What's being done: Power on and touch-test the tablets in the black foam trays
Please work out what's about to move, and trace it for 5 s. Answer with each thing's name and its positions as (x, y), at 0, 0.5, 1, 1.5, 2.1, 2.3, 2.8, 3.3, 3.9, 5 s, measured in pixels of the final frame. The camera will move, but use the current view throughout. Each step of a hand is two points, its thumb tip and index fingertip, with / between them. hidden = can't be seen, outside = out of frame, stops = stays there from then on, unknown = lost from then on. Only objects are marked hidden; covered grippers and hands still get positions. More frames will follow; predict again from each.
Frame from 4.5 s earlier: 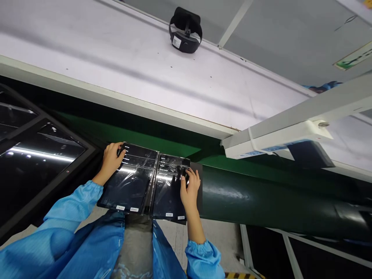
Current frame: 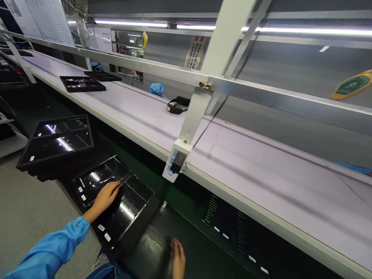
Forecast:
black foam tray with two tablets: (113, 200) (105, 190) (106, 191) (107, 189) (108, 186) (108, 186) (110, 183) stops
left hand: (119, 188)/(122, 183) (125, 172)/(130, 168) unknown
right hand: (176, 243)/(173, 241) (141, 200)/(147, 199) (143, 198)/(151, 197) (144, 206)/(153, 207) (114, 199)/(117, 192) (135, 219)/(138, 215) (132, 203)/(145, 211) (112, 196)/(121, 197) (124, 180)/(132, 177) (115, 222)/(126, 243)

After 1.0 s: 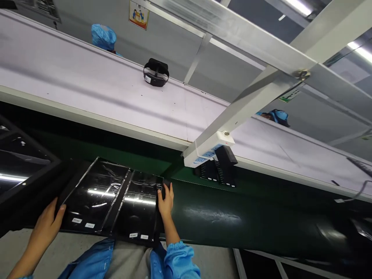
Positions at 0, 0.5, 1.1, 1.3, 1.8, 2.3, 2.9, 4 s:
black foam tray with two tablets: (115, 203) (116, 201) (118, 199) (118, 199) (116, 194) (113, 195) stops
right hand: (161, 190)/(164, 184) (165, 195)/(170, 190) (137, 207)/(134, 199) (164, 210)/(163, 204) (156, 200)/(166, 198) (134, 207)/(142, 201) (134, 184)/(140, 177) (149, 224)/(164, 229)

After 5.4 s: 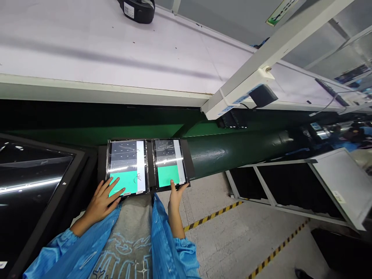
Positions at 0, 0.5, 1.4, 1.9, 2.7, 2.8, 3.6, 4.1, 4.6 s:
left hand: (117, 197)/(125, 190) (113, 200)/(121, 191) (115, 166)/(109, 154) (130, 160)/(133, 152) (123, 155)/(122, 145) (117, 160)/(113, 148) (112, 189)/(101, 175) (114, 189)/(104, 175) (115, 188)/(107, 174)
right hand: (173, 180)/(188, 183) (175, 180)/(189, 182) (188, 181)/(194, 179) (176, 176)/(173, 172) (176, 153)/(174, 148) (176, 150)/(173, 146) (170, 189)/(164, 182) (172, 190)/(167, 183) (174, 190)/(171, 182)

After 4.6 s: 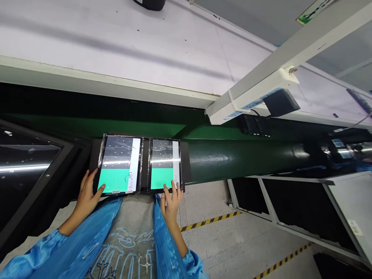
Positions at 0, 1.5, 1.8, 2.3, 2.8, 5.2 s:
black foam tray with two tablets: (145, 165) (144, 166) (145, 166) (145, 164) (146, 164) (223, 132)
left hand: (103, 184)/(97, 169) (104, 174)/(101, 161) (107, 153)/(109, 144) (107, 147)/(110, 140) (109, 146)/(106, 136) (216, 137)/(210, 136)
right hand: (165, 195)/(162, 185) (166, 179)/(165, 170) (161, 157)/(160, 150) (165, 154)/(164, 148) (161, 151)/(162, 144) (246, 129)/(237, 130)

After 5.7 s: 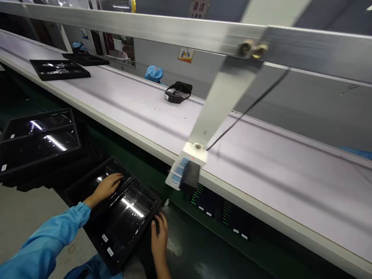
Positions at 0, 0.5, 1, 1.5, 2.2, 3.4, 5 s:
black foam tray with two tablets: (113, 208) (101, 192) (99, 189) (96, 187) (98, 185) (100, 188) (102, 186)
left hand: (120, 181)/(124, 178) (124, 176)/(127, 174) (87, 181)/(92, 174) (77, 181)/(82, 173) (75, 192)/(84, 190) (110, 160)/(109, 154) unknown
right hand: (154, 221)/(155, 216) (142, 206)/(151, 204) (144, 204)/(150, 204) (136, 208)/(144, 206) (125, 219)/(129, 214) (122, 192)/(128, 186) (119, 230)/(138, 232)

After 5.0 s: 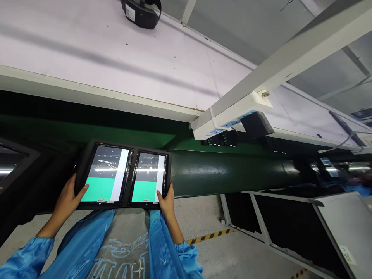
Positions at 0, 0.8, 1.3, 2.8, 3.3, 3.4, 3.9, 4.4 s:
black foam tray with two tablets: (129, 177) (127, 175) (126, 175) (127, 175) (128, 176) (128, 177) (127, 177) (121, 174)
right hand: (159, 190)/(171, 181) (139, 206)/(136, 200) (143, 202)/(139, 196) (142, 204)/(137, 199) (140, 206)/(136, 201) (143, 205)/(138, 200) (108, 210)/(105, 201) (89, 206)/(91, 198)

